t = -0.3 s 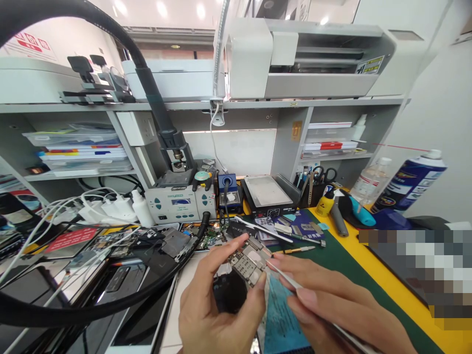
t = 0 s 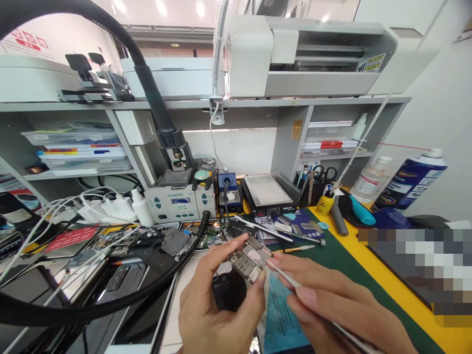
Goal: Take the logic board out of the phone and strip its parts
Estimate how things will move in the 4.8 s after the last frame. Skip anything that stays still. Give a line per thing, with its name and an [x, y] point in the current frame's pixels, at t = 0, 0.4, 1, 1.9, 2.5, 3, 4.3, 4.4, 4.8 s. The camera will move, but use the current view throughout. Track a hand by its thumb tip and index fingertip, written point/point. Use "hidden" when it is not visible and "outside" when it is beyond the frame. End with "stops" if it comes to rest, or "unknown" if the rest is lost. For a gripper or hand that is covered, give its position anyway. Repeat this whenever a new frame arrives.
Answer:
phone logic board: [251, 260] [247, 259] [240, 256] [237, 252] [239, 253] [240, 252] [240, 257] stops
metal tweezers: [319, 310] [295, 311] [280, 306] [290, 303] stops
left hand: [251, 271]/[239, 244] [248, 271]/[235, 246] [240, 267]/[230, 245] [247, 272]/[226, 244] [246, 267]/[228, 241] [245, 266]/[229, 243] [249, 271]/[228, 239] [248, 272]/[228, 241] [251, 270]/[229, 243]
right hand: [291, 309]/[297, 294] [277, 314]/[276, 301] [274, 323]/[259, 314] [276, 303]/[258, 299] [279, 302]/[265, 299] [280, 308]/[270, 295] [287, 313]/[260, 320] [278, 316]/[252, 322] [278, 313]/[266, 317]

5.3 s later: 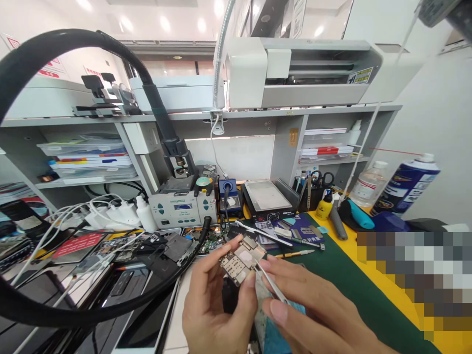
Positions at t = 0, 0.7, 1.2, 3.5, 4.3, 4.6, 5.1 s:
phone logic board: [243, 260] [239, 257] [242, 259] [244, 264] [244, 264] [245, 266] [249, 267]
metal tweezers: [285, 302] [304, 309] [303, 307] [283, 307] [284, 298] [285, 300] [290, 299]
left hand: [246, 268]/[231, 247] [241, 265]/[228, 244] [243, 268]/[231, 246] [243, 276]/[231, 252] [247, 276]/[230, 252] [247, 276]/[232, 256] [253, 277]/[237, 254]
right hand: [285, 315]/[263, 307] [284, 301]/[276, 291] [286, 299]/[275, 291] [279, 315]/[260, 307] [283, 307]/[265, 303] [287, 315]/[267, 307] [278, 296]/[269, 296]

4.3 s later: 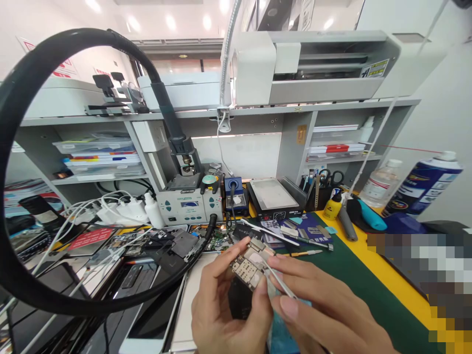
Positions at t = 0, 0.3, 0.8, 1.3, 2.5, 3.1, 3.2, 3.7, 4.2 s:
metal tweezers: [294, 298] [295, 300] [300, 299] [299, 302] [314, 299] [336, 291] [338, 292] [336, 295] [321, 303]
left hand: [255, 274]/[238, 250] [254, 274]/[240, 254] [260, 275]/[244, 252] [263, 276]/[248, 254] [257, 279]/[241, 250] [260, 279]/[245, 252] [260, 279]/[245, 252] [262, 279]/[245, 252] [257, 272]/[243, 243]
right hand: [293, 307]/[275, 303] [298, 316]/[276, 306] [287, 296]/[279, 296] [285, 296]/[278, 294] [283, 285]/[275, 274] [290, 273]/[291, 261] [291, 271]/[291, 258] [291, 274]/[292, 262] [291, 274]/[284, 265]

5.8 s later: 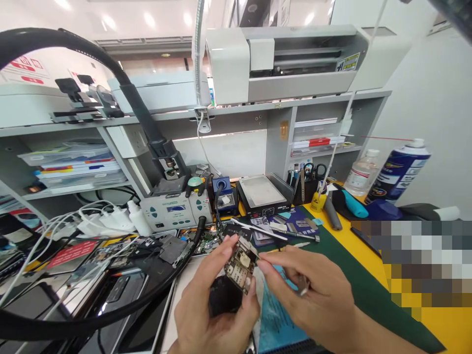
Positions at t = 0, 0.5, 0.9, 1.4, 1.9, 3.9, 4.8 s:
phone logic board: [241, 264] [239, 264] [239, 263] [235, 267] [241, 265] [254, 267] [245, 266]
metal tweezers: [303, 283] [303, 276] [306, 273] [305, 273] [309, 274] [281, 242] [307, 266]
left hand: [244, 281]/[230, 249] [243, 283]/[228, 250] [242, 285]/[227, 249] [243, 288]/[232, 252] [246, 285]/[230, 252] [242, 287]/[255, 268] [243, 286]/[238, 254]
right hand: [268, 262]/[262, 264] [266, 263]/[260, 264] [267, 266]/[259, 263] [270, 271]/[261, 264] [265, 268]/[257, 262] [266, 252]/[289, 274] [271, 266]/[278, 277]

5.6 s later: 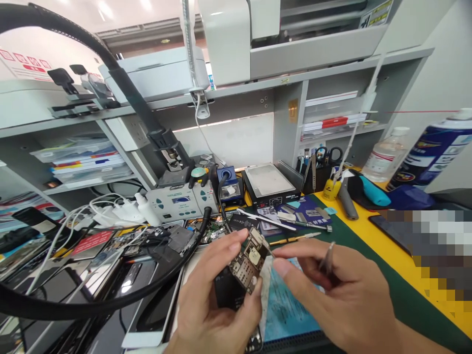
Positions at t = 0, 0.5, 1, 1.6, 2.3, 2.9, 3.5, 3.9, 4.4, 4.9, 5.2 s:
phone logic board: [249, 260] [249, 259] [249, 260] [249, 270] [242, 260] [248, 265] [254, 269] [257, 269] [256, 270] [255, 268] [250, 268]
metal tweezers: [327, 263] [326, 253] [322, 249] [305, 247] [310, 268] [313, 334] hidden hidden hidden hidden [353, 259]
left hand: [249, 283]/[237, 247] [248, 281]/[236, 245] [245, 275]/[240, 244] [251, 282]/[248, 242] [234, 245]/[246, 246] [237, 253]/[248, 247] [243, 253]/[253, 250] [245, 250]/[254, 250] [248, 248]/[257, 252] [246, 248]/[254, 257] [246, 245]/[254, 260]
right hand: [281, 262]/[277, 267] [280, 259]/[278, 267] [280, 260]/[278, 262] [275, 265]/[261, 250] [268, 274]/[262, 276] [268, 295]/[262, 296] [276, 302]/[260, 301] unknown

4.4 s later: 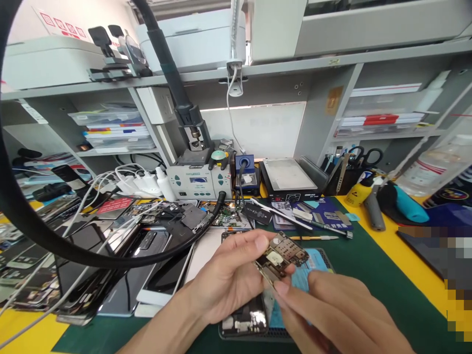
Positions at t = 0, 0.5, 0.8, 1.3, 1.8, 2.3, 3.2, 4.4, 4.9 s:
phone logic board: [280, 260] [276, 258] [273, 256] [273, 256] [277, 260] [277, 260] [276, 260] [277, 254] [274, 247]
metal tweezers: hidden hidden [408, 270] [363, 294] [362, 304] [366, 301] [365, 290] [396, 255] [397, 231]
left hand: [273, 236]/[283, 242] [269, 236]/[279, 246] [270, 233]/[278, 250] [270, 235]/[278, 251] [273, 237]/[285, 254] [272, 237]/[281, 257] [272, 238]/[283, 258] [269, 235]/[287, 247] [267, 235]/[276, 231]
right hand: [299, 285]/[279, 297] [288, 304]/[287, 290] [409, 250]/[355, 261] [365, 295]/[326, 276] [323, 293]/[309, 280] [326, 294]/[313, 274] [316, 281]/[301, 258] [374, 246]/[349, 241] [375, 220]/[346, 210]

